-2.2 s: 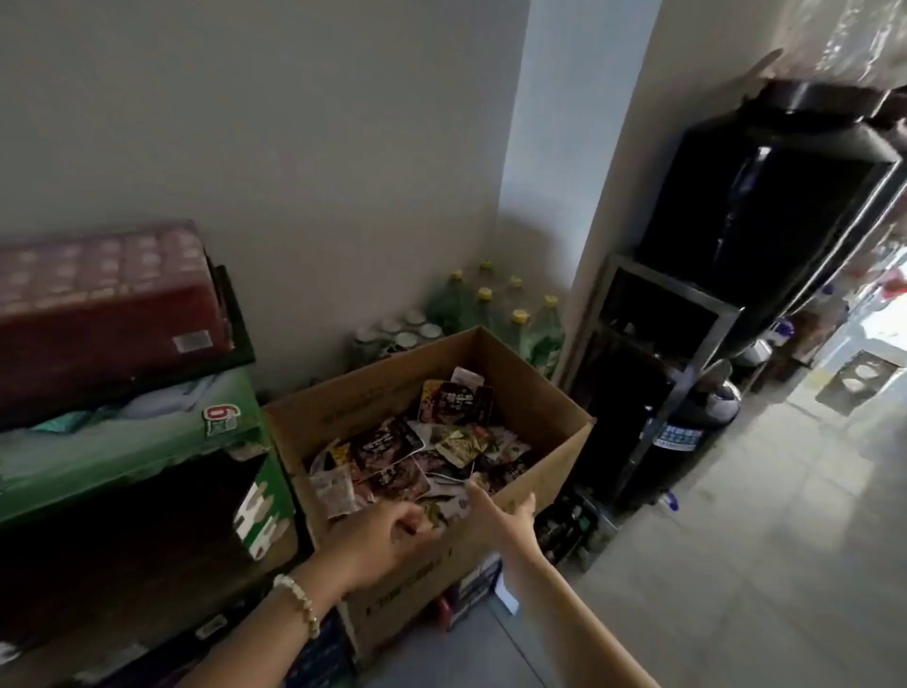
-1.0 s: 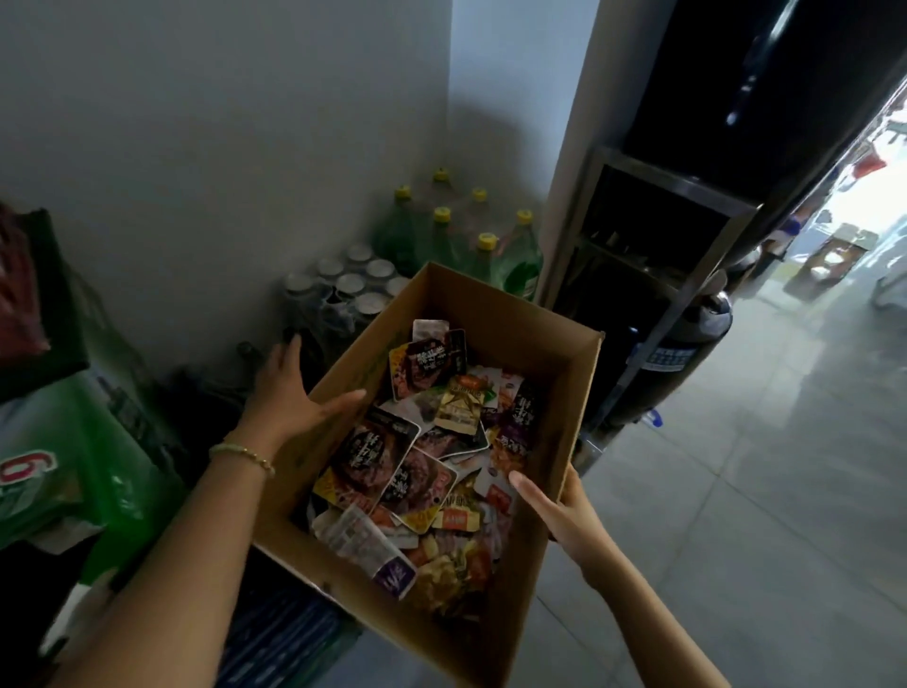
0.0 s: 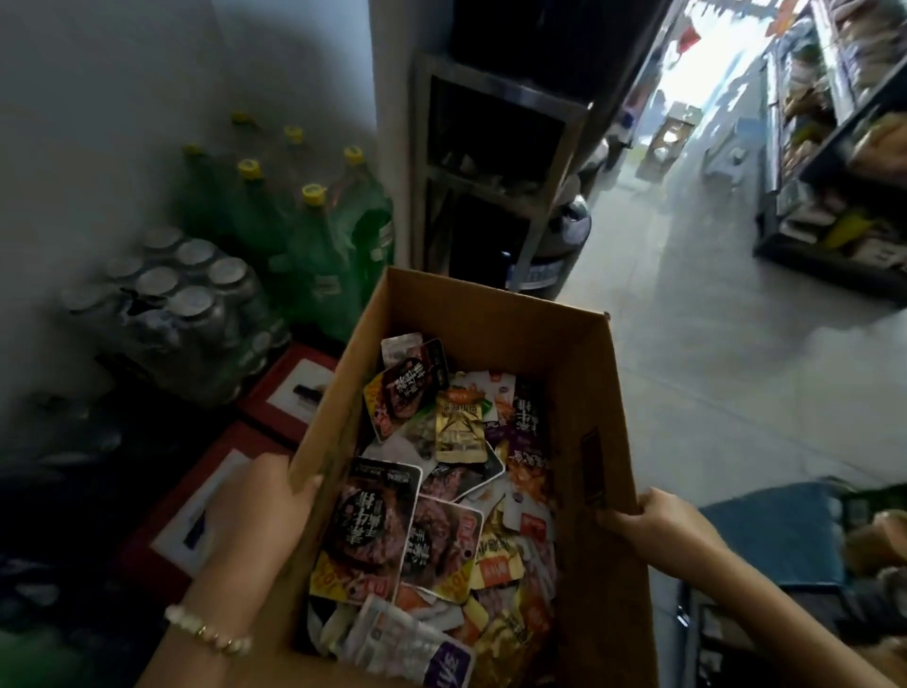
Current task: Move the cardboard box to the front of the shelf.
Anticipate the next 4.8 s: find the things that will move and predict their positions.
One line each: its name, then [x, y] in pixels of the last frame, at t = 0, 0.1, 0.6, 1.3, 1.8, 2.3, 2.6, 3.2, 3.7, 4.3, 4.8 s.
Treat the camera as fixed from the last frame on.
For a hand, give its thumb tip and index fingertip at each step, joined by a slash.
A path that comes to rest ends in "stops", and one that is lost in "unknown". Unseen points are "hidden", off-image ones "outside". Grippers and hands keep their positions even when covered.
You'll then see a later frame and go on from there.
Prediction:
open brown cardboard box: [453, 504] [510, 502] [732, 376] [802, 184] [817, 95] [831, 39] [822, 20] outside [798, 56] [784, 96] [782, 98]
bunch of black vegetarian steak packets: [400, 522] [456, 524] [685, 373] [767, 182] [793, 100] [807, 43] [804, 25] [797, 1] [782, 61] [766, 100] [768, 105]
left hand: [317, 471]/[294, 497] [378, 468]/[358, 496] [628, 321]/[613, 331] [742, 140]/[731, 147] [767, 73]/[758, 79] [800, 7]/[794, 13] outside outside [777, 38]/[774, 38] [768, 75]/[762, 78] [778, 82]/[769, 81]
right hand: [588, 506]/[608, 533] [651, 526]/[664, 554] [853, 392]/[869, 414] [881, 207]/[894, 218] [890, 87]/[901, 91] [883, 45]/[890, 53] [877, 11]/[880, 19] outside [833, 50]/[836, 55] [815, 92]/[818, 98] [814, 93]/[826, 99]

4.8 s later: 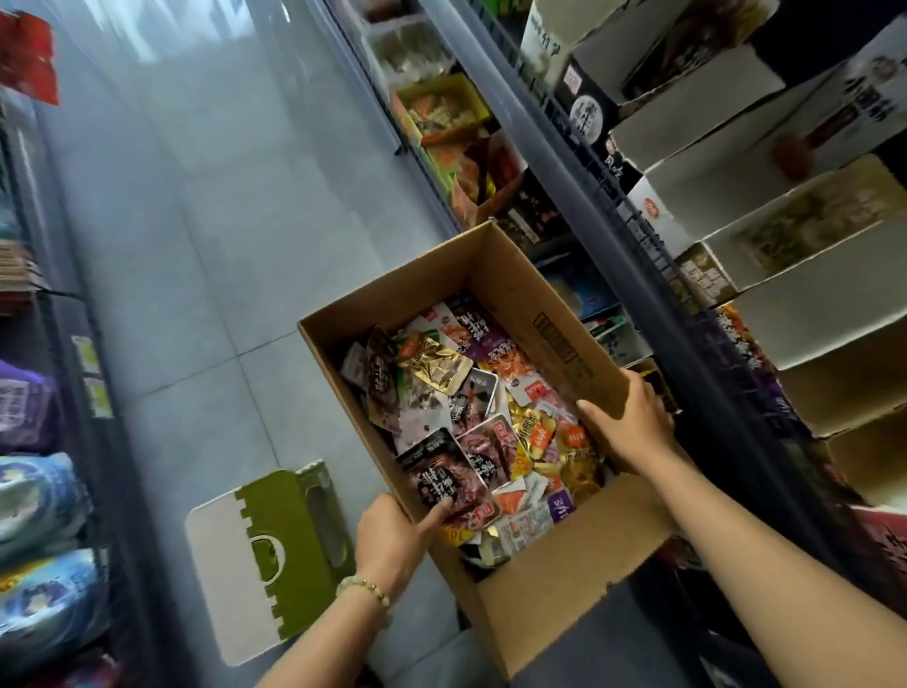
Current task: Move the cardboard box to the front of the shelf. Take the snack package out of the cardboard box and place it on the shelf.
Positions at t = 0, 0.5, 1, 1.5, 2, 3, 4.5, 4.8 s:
open brown cardboard box: [485, 440] [495, 440] [500, 424] [510, 396] [532, 404] [495, 434] stops
bunch of black vegetarian steak packets: [462, 468] [466, 467] [469, 467] [478, 460] [503, 455] [479, 480] [545, 421] [533, 433]
small gold fish snack packet: hidden hidden hidden [538, 429] [544, 442] [540, 455] stops
left hand: [450, 496]/[416, 528] [415, 339]/[341, 299] [498, 285]/[479, 213] [529, 263]/[523, 262] [545, 271]/[531, 260] [546, 317]/[566, 284] [539, 376]/[548, 374] [517, 396]/[545, 398]
right hand: [580, 403]/[619, 374] [603, 446]/[655, 410] [616, 431]/[649, 416] [664, 401]/[653, 424] [664, 425]/[668, 440] [660, 446]/[680, 444] [573, 429]/[590, 423] [565, 421]/[576, 420]

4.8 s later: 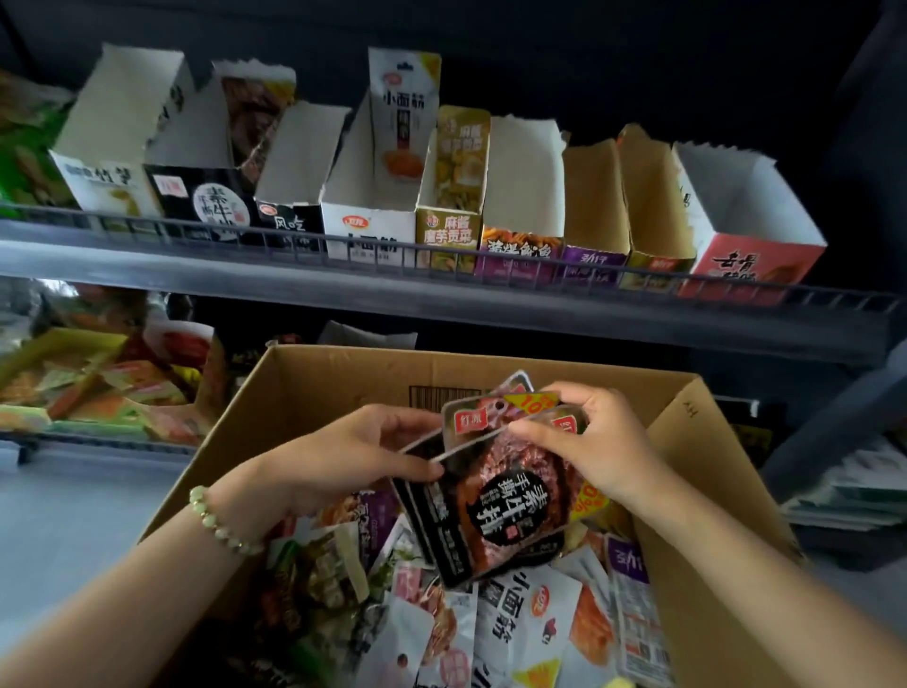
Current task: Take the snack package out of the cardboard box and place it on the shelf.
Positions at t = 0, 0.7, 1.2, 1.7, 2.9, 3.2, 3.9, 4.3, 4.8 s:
bunch of black vegetarian steak packets: [499, 485] [485, 415] [513, 384] [495, 432] [489, 313] [357, 183] outside [245, 120] [253, 141]
left hand: [440, 471]/[464, 440] [441, 382]/[470, 390] [423, 380]/[436, 370] [424, 370]/[453, 379] [476, 369]/[453, 301] [361, 267]/[325, 159] [148, 120]/[152, 80] [165, 133]/[198, 188] [187, 153]/[180, 190]
right hand: [509, 426]/[513, 418] [527, 405]/[521, 389] [595, 358]/[587, 353] [519, 404]/[523, 384] [480, 258]/[545, 198] [344, 142]/[390, 9] outside [236, 100]/[249, 50] [251, 145]/[243, 83]

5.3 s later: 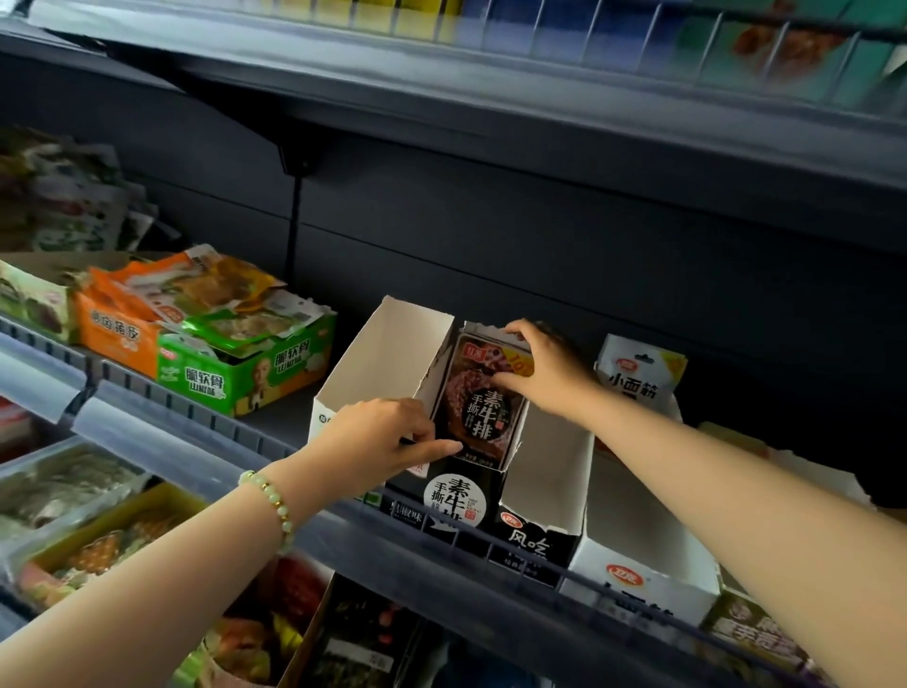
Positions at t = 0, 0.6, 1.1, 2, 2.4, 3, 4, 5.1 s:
bunch of black vegetarian steak packets: [483, 397] [472, 377] stops
left hand: [464, 444]/[421, 452] outside/[692, 613] outside outside outside outside unknown
right hand: [492, 375]/[504, 330] outside/[862, 678] outside outside outside outside outside outside

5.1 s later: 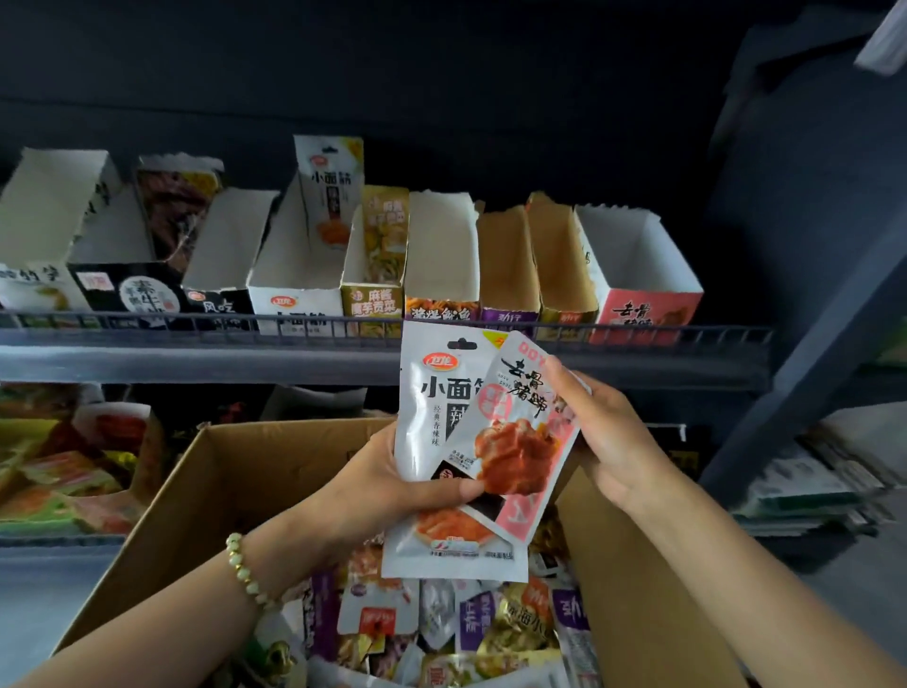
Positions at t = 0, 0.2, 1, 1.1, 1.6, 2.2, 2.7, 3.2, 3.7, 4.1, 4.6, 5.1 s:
small pink and white pork snack packet: [513, 437] [571, 370] [642, 217] [621, 239] [610, 243] [606, 245] [610, 225] stops
large white spicy gluten strip packet: [451, 448] [518, 373] [561, 175] [570, 177] [582, 197] [558, 223] [539, 234] [423, 211] [335, 121] [337, 204] stops
small gold fish snack packet: hidden hidden hidden hidden hidden hidden [499, 196] [317, 207] [180, 173] [185, 174] [246, 181] [381, 217]
left hand: [473, 495]/[473, 439] [532, 420]/[528, 373] [555, 198]/[522, 211] [581, 204]/[529, 208] [611, 236]/[547, 227] [597, 249]/[540, 253] [557, 252]/[528, 240] [332, 213]/[342, 226] [191, 170]/[201, 176] [192, 170]/[197, 172] [247, 173]/[259, 185] [389, 246]/[382, 240]
right hand: [542, 363]/[519, 375] [598, 299]/[561, 316] [658, 188]/[652, 190] [632, 203]/[630, 197] [601, 217]/[614, 213] [604, 210]/[608, 209] [567, 190]/[546, 206] [455, 173]/[447, 165] [353, 100]/[367, 91] [354, 179]/[361, 154] [324, 111]/[323, 104] [389, 182]/[390, 173]

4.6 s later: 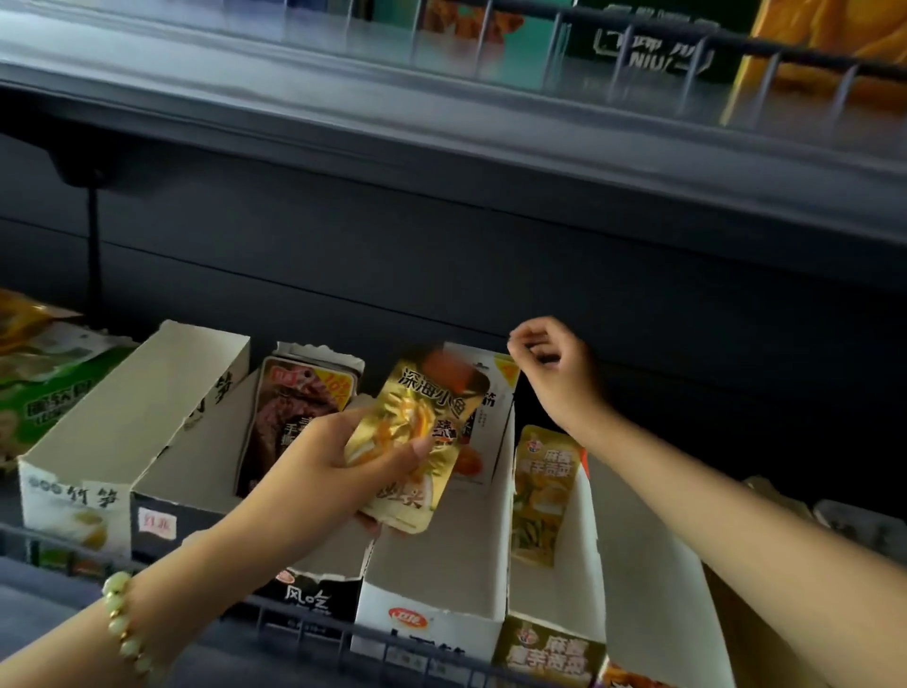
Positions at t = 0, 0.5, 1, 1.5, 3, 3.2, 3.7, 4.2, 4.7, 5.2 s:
small gold fish snack packet: [415, 440] [608, 551] [893, 609] [816, 506] [780, 552] [785, 543] stops
left hand: [431, 446]/[429, 445] outside/[676, 662] outside outside/[862, 648] outside/[841, 607] outside outside outside outside outside
right hand: [506, 343]/[510, 338] [703, 551]/[669, 507] outside [903, 493]/[884, 479] [856, 567]/[829, 522] outside/[901, 684] outside outside outside outside

